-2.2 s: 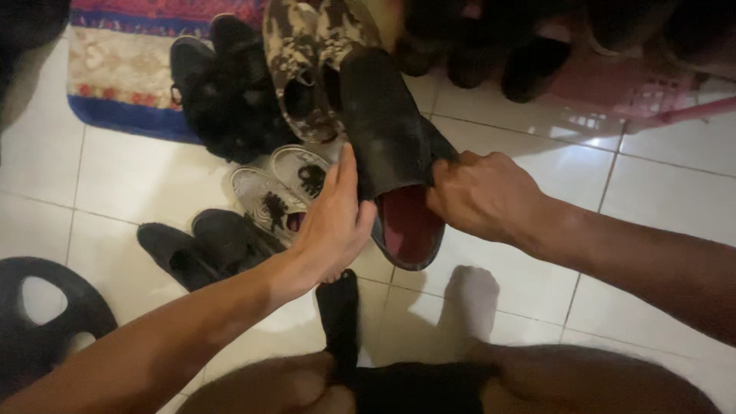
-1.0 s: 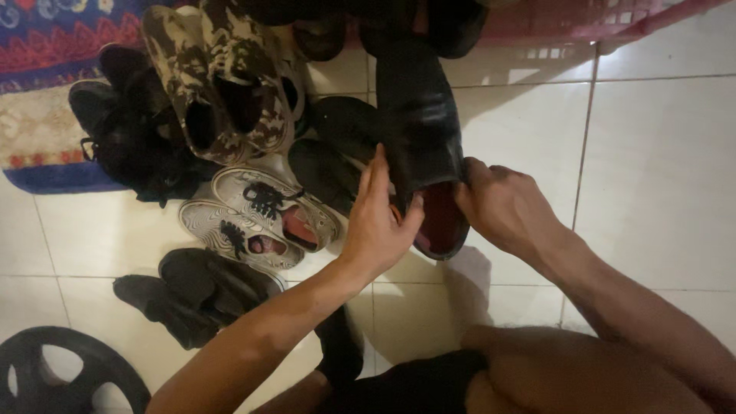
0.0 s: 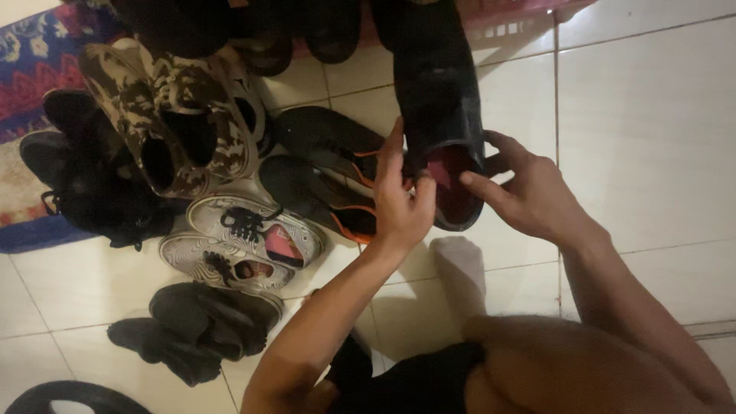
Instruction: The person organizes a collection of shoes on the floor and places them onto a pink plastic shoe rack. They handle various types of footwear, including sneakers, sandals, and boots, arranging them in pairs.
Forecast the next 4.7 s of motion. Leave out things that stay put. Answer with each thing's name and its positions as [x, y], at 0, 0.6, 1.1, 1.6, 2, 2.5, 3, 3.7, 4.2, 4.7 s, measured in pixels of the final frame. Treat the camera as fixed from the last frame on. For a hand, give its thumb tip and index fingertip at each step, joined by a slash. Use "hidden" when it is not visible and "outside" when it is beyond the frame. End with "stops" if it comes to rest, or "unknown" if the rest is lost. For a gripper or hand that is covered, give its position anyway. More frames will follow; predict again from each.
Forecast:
black leather loafer with red insole: [439, 106] [466, 84] [469, 66] [467, 46] [464, 40] [464, 31] [466, 33] [470, 41] [467, 47] [463, 46]
left hand: [422, 174]/[398, 120] [457, 123]/[426, 78] [438, 93]/[419, 56] [451, 94]/[432, 59] [456, 100]/[427, 57] [457, 96]/[436, 53] [409, 51]/[395, 14] [409, 45]/[392, 13] [405, 42]/[385, 10] [406, 44]/[386, 9]
right hand: [466, 179]/[486, 132] [500, 151]/[496, 105] [502, 114]/[503, 76] [504, 74]/[506, 35] [499, 56]/[501, 18] [494, 32]/[499, 9] [449, 97]/[508, 19] [449, 87]/[510, 31] [449, 89]/[487, 34] [446, 80]/[476, 36]

